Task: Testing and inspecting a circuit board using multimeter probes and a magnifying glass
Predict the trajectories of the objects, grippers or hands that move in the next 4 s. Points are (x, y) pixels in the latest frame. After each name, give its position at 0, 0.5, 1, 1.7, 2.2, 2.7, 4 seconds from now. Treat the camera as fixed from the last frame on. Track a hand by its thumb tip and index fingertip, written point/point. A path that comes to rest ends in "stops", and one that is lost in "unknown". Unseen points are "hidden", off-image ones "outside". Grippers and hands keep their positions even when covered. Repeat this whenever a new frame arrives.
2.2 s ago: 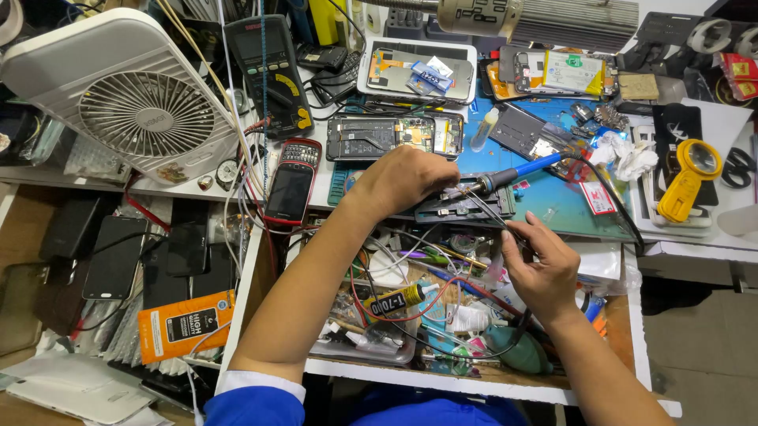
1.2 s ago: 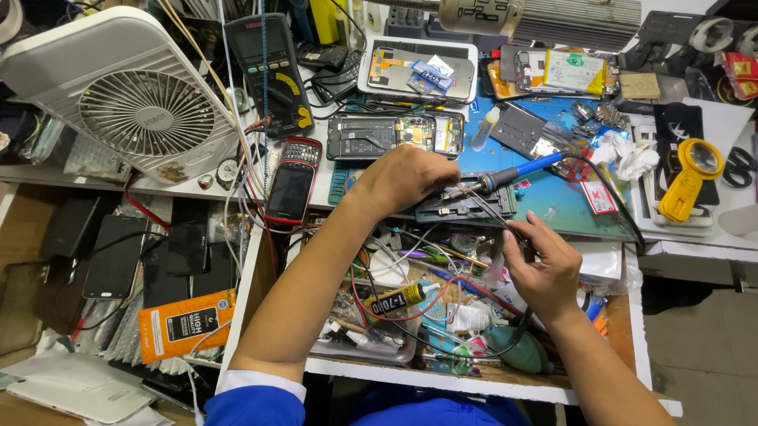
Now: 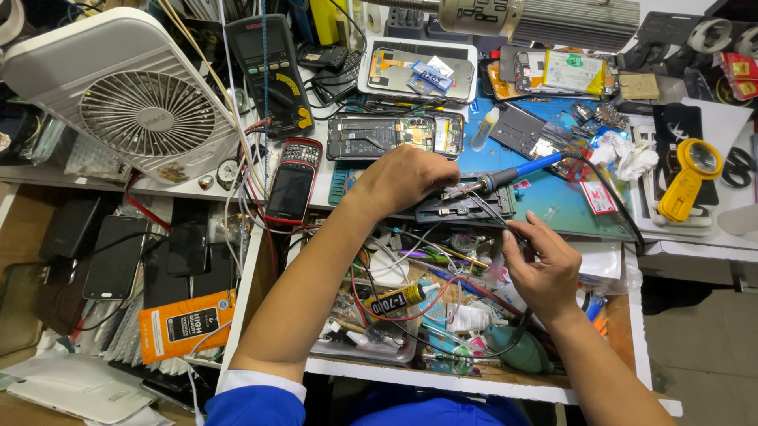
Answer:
metal tweezers: (495, 215) (495, 215) (495, 215) (496, 214) (517, 210) stops
small circuit board: (451, 192) (451, 192) (451, 192) (452, 191) (476, 165) (480, 174) (471, 179)
left hand: (454, 176)/(443, 181) (453, 176)/(445, 179) (453, 175)/(443, 180) (452, 175)/(447, 176) (461, 160)/(461, 163) (463, 166)/(461, 170) (455, 182)/(449, 183)
right hand: (508, 235)/(509, 228) (507, 234)/(509, 228) (507, 235)/(509, 227) (508, 234)/(512, 226) (524, 225)/(529, 218) stops

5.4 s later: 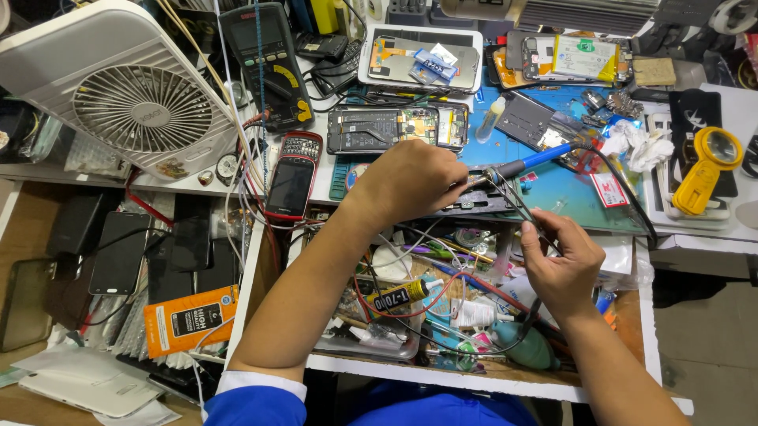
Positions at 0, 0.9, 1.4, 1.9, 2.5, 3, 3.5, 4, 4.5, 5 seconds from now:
metal tweezers: (520, 207) (568, 202) (564, 195) stops
yellow magnifying glass: (706, 169) (706, 169) (704, 165) (644, 184) (522, 221) (521, 225) (521, 226) (523, 228) (535, 235) (537, 238)
left hand: (458, 183)/(451, 182) (456, 171)/(435, 178) (460, 178)/(438, 189) (460, 181)/(442, 198) (456, 202)/(452, 207) (459, 205)/(456, 209) (458, 204)/(455, 209) (460, 205)/(457, 209) (486, 203)/(475, 203) (488, 200)/(484, 195)
right hand: (527, 219)/(531, 214) (580, 215)/(581, 205) (701, 159)/(732, 155) unknown

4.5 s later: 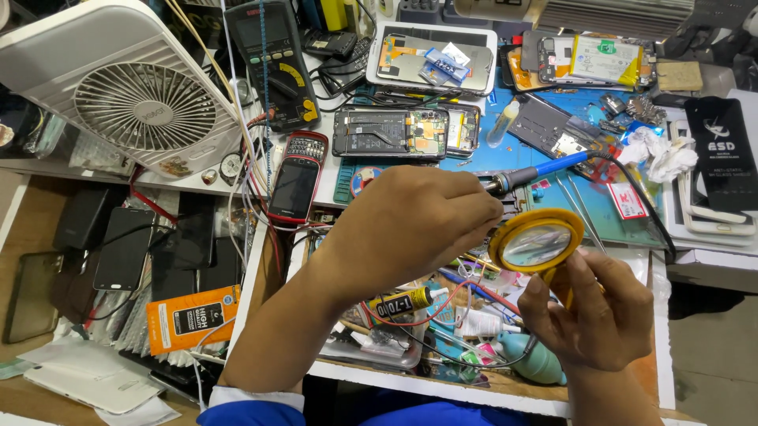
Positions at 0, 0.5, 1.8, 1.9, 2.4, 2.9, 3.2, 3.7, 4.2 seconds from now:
metal tweezers: (582, 213) (582, 213) (582, 213) (582, 213) (591, 212) (611, 213) (607, 218) (646, 219) (564, 218)
yellow magnifying glass: (545, 256) (547, 258) (721, 166) stops
small circuit board: hidden hidden (466, 185) (465, 186) (466, 187) (469, 182) (470, 152) (473, 198) (477, 193)
left hand: (494, 221)/(482, 221) (496, 219)/(492, 213) (469, 181)/(463, 179) (470, 182)/(464, 181) (466, 181)/(464, 181) (463, 181)/(463, 181) (453, 159)/(459, 154) (471, 208)/(463, 217) (472, 202)/(464, 214)
right hand: (542, 279)/(578, 259) (543, 282)/(582, 261) (637, 188)/(648, 172) (595, 210)/(608, 191) (587, 227)/(591, 199) (623, 227)/(625, 210) (606, 234)/(614, 220) (622, 232)/(634, 218) (547, 219)/(552, 207)

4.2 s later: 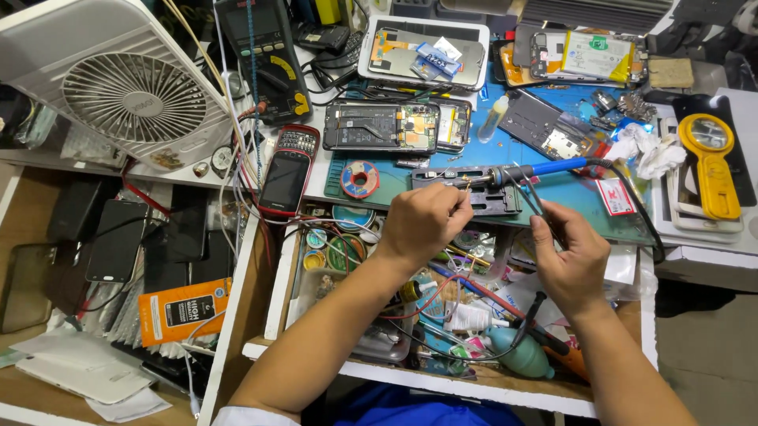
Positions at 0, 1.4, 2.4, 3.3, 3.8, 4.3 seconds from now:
metal tweezers: (539, 211) (505, 208) stops
right hand: (537, 215)/(542, 203) (513, 225)/(514, 212) (510, 224)/(511, 210) stops

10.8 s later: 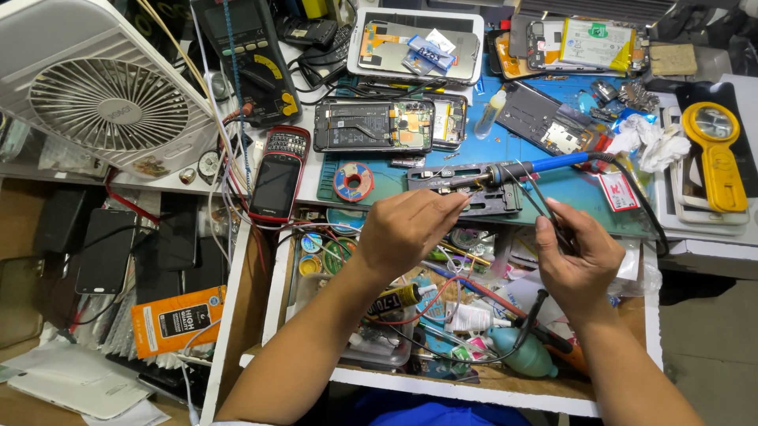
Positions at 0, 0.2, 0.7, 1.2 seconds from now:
metal tweezers: (542, 206) (547, 205) (549, 203) (566, 199)
right hand: (542, 219)/(549, 204) (548, 218)/(555, 203) (549, 218)/(557, 201) (568, 214)/(578, 197)

